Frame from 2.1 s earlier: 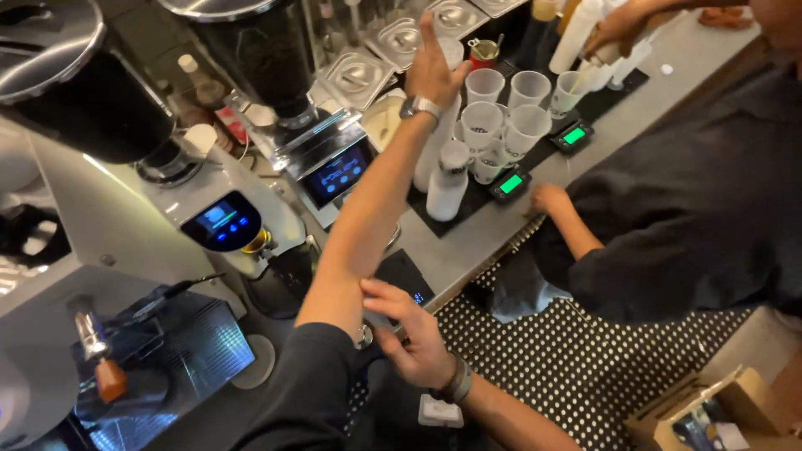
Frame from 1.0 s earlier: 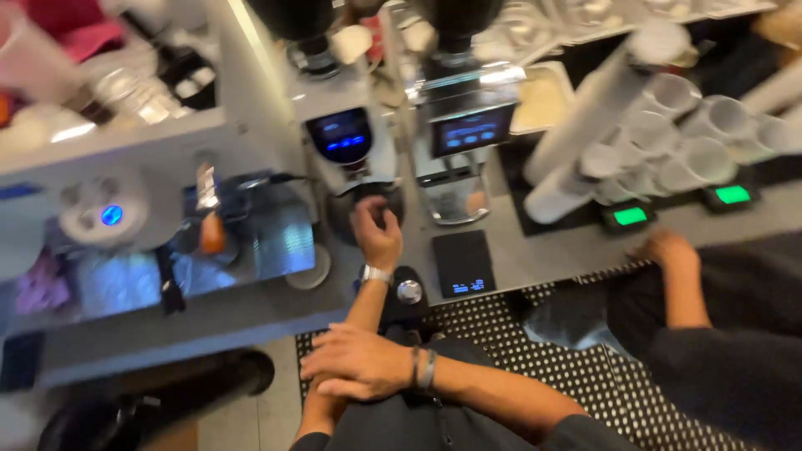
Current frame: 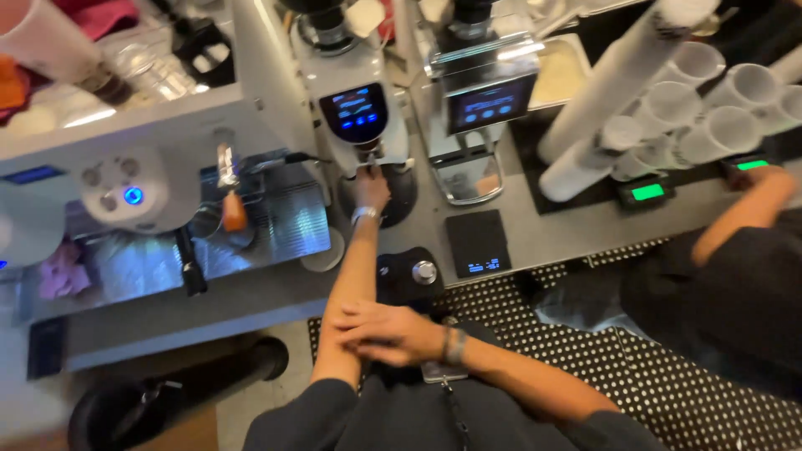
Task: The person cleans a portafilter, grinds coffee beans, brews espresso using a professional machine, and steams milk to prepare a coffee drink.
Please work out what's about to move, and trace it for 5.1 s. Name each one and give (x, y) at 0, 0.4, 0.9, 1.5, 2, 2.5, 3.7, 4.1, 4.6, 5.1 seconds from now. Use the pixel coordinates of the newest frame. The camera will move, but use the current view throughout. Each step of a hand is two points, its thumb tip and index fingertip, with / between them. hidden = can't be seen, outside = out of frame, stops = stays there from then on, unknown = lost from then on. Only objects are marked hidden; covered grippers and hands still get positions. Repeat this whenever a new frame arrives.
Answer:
portafilter with black handle: (368, 153) (371, 156) (501, 217) (496, 224) (496, 224) (503, 226) (375, 156) stops
left hand: (377, 167)/(375, 171) (384, 174)/(372, 187) (490, 232)/(473, 224) (430, 209)/(427, 200) (428, 197)/(432, 199) (487, 241)/(473, 227) (378, 166)/(374, 180) stops
right hand: (362, 345)/(340, 329) (463, 287)/(463, 279) (543, 218)/(527, 217) (532, 261)/(533, 244) (526, 261)/(530, 243) (535, 255)/(533, 247) (369, 115)/(366, 71) (369, 120)/(371, 75) (451, 249)/(450, 238) (459, 233)/(463, 214)

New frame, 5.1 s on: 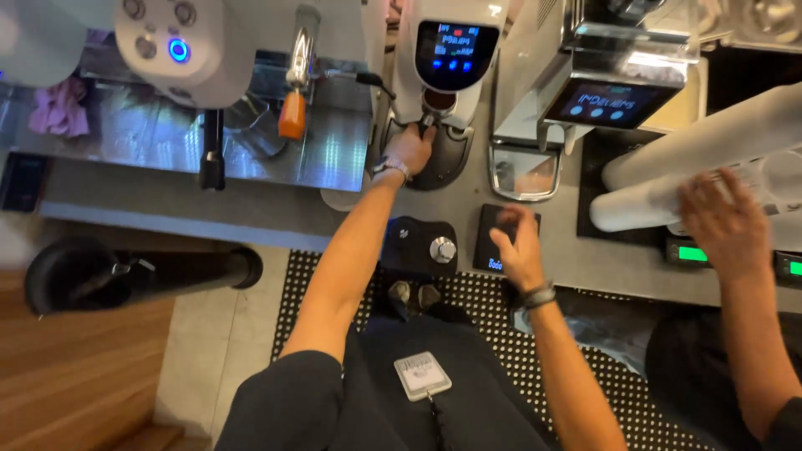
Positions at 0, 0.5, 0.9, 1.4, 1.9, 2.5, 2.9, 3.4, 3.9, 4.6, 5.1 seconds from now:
portafilter with black handle: (436, 106) (435, 105) (434, 103) (435, 100) (437, 105) (453, 141) (542, 229) (541, 229) (553, 229) (429, 285) (409, 271)
left hand: (435, 127)/(420, 138) (435, 125)/(424, 134) (437, 123)/(420, 135) (437, 124)/(422, 135) (438, 126)/(422, 137) (448, 170)/(428, 173) (520, 241)/(507, 223) (506, 201)/(503, 193) (529, 245)/(514, 227) (421, 316)/(406, 308) (407, 293)/(391, 288)
right hand: (498, 228)/(508, 210) (451, 74)/(483, 13) (451, 64)/(479, 7) (450, 68)/(480, 7) (484, 239)/(492, 214) (520, 246)/(523, 221) (581, 242)/(565, 233) (547, 282)/(563, 263) (552, 278)/(550, 261) (480, 208)/(444, 222) (442, 255)/(449, 253)

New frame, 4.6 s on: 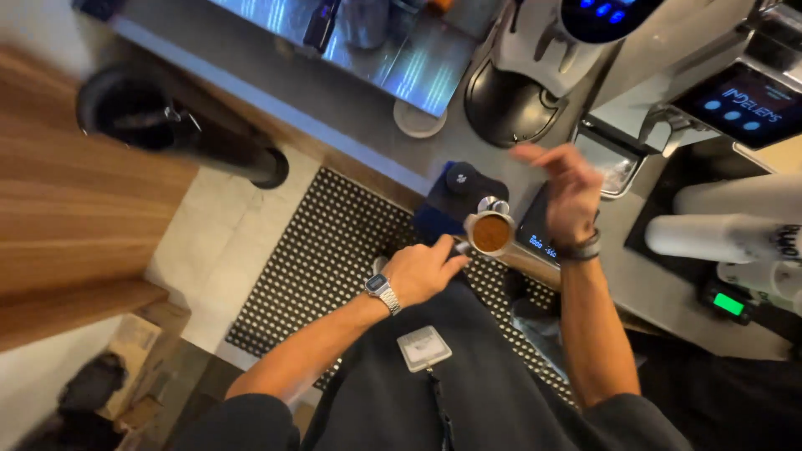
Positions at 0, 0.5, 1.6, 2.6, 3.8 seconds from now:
portafilter with black handle: (484, 236) (449, 223) (435, 220) (295, 124) outside
silver metal tamper: (494, 207) (487, 219) (449, 209) (484, 203) (484, 203)
left hand: (466, 261)/(447, 251) (440, 243)/(424, 234) (433, 244)/(432, 232) (248, 145)/(274, 142) outside
right hand: (577, 173)/(530, 177) (488, 220)/(494, 220) (464, 224)/(469, 220) (282, 172)/(278, 170) outside

